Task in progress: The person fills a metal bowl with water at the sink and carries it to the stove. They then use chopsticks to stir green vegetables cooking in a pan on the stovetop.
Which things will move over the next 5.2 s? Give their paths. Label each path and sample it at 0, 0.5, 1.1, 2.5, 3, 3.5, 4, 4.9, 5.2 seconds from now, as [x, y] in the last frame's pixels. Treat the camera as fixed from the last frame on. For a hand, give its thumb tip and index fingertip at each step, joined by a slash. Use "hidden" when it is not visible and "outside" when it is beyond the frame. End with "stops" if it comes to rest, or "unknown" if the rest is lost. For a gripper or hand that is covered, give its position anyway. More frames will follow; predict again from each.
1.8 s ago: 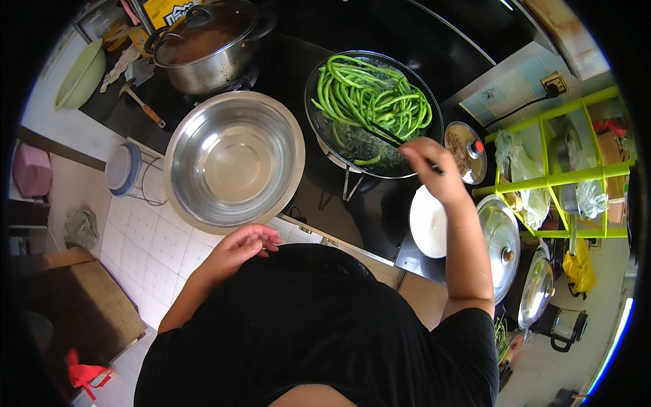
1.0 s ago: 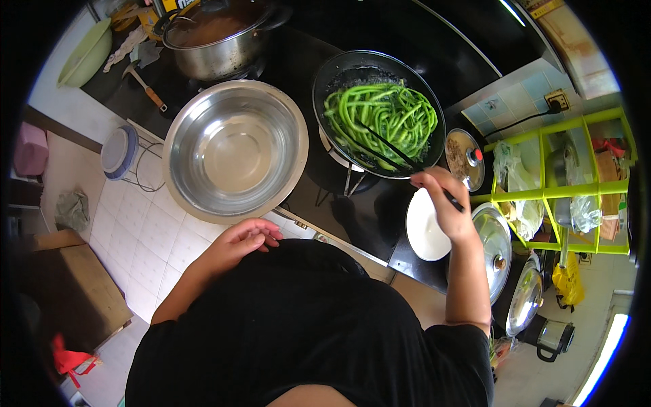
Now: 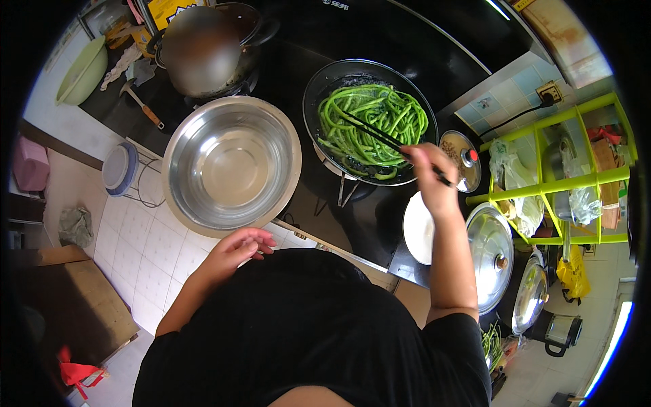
black chopsticks: [397, 147] [421, 134] [425, 154] [417, 202] [416, 184] [411, 192] [385, 170] [415, 164] [423, 170]
left hand: [256, 243]/[269, 237] [260, 244]/[274, 237] [265, 244]/[278, 239] [270, 243]/[283, 236] [270, 244]/[283, 239] [268, 246]/[281, 239] [272, 246]/[285, 240] [266, 244]/[279, 239] [270, 241]/[283, 236]
right hand: [413, 152]/[408, 149] [426, 136]/[422, 137] [441, 165]/[436, 160] [421, 202]/[413, 201] [432, 191]/[424, 189] [425, 200]/[419, 197] [397, 178]/[391, 175] [428, 173]/[421, 172] [438, 181]/[430, 178]

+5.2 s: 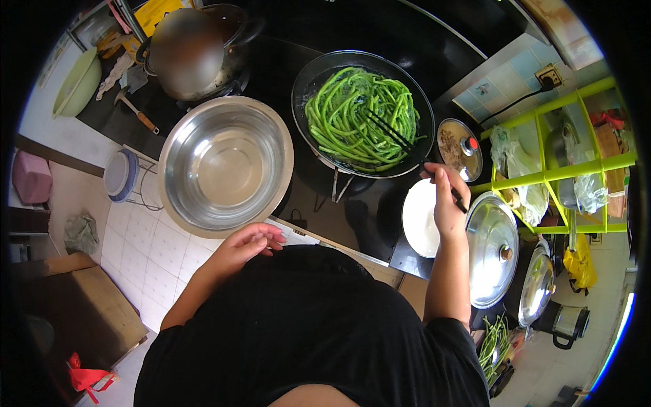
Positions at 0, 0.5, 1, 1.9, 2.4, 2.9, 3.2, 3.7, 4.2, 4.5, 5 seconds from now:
black chopsticks: [419, 161] [462, 194] [439, 186] [433, 177] [436, 153] [420, 142] [406, 133] [420, 145] [384, 198] [371, 172] [356, 171]
right hand: [434, 172]/[426, 168] [494, 196]/[475, 195] [463, 173]/[447, 184] [446, 180]/[438, 180] [441, 156]/[437, 154] [430, 149]/[425, 152] [408, 140]/[408, 137] [428, 158]/[426, 151] [394, 207]/[393, 200] [385, 184]/[383, 181] [358, 189]/[364, 181]

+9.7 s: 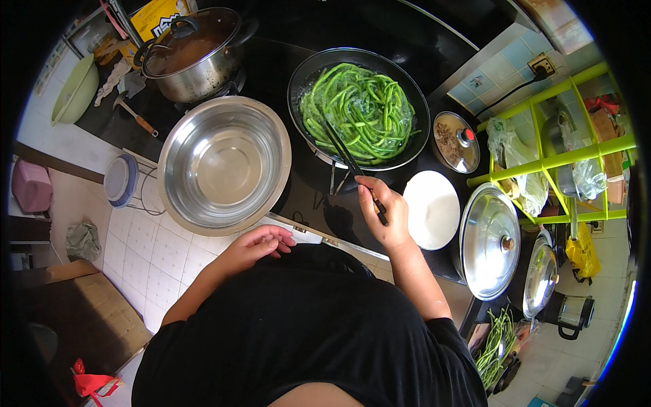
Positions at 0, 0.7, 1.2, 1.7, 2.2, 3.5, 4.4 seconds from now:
black chopsticks: [356, 171] [356, 171] [356, 171] [401, 182] [430, 186] [428, 176] [429, 136]
right hand: [363, 190]/[362, 182] [363, 190]/[362, 182] [364, 189]/[362, 181] [428, 193]/[419, 190] [464, 196]/[449, 198] [440, 185]/[435, 186] [437, 138]/[432, 139]

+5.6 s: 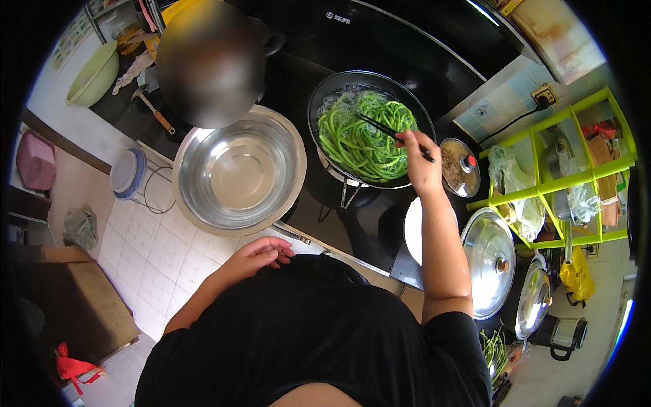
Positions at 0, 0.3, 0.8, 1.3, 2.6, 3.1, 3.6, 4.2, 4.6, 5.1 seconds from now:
black chopsticks: [395, 135] [419, 141] [412, 187] [403, 180] [383, 174] [392, 176] stops
right hand: [406, 135]/[400, 136] [424, 144]/[421, 146] [426, 191]/[419, 193] [410, 188]/[408, 186] [388, 176]/[386, 179] [402, 184]/[399, 182] [407, 184]/[404, 184] [406, 185]/[402, 186] [397, 189]/[395, 189] [402, 189]/[399, 189]

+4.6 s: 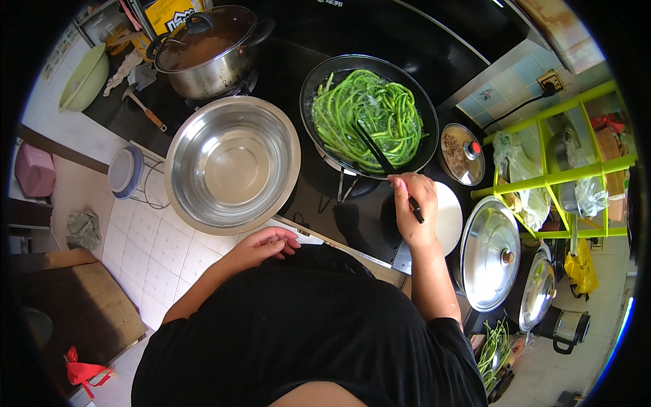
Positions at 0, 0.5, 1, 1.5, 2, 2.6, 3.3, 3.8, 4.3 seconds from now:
black chopsticks: [390, 171] [393, 171] [368, 171] [369, 172] [370, 171] [367, 172] [361, 178] stops
right hand: [397, 182]/[395, 182] [402, 182]/[399, 183] [373, 185]/[375, 183] [376, 188]/[377, 187] [374, 187]/[378, 185] [371, 188]/[375, 188] [363, 194]/[367, 193] unknown

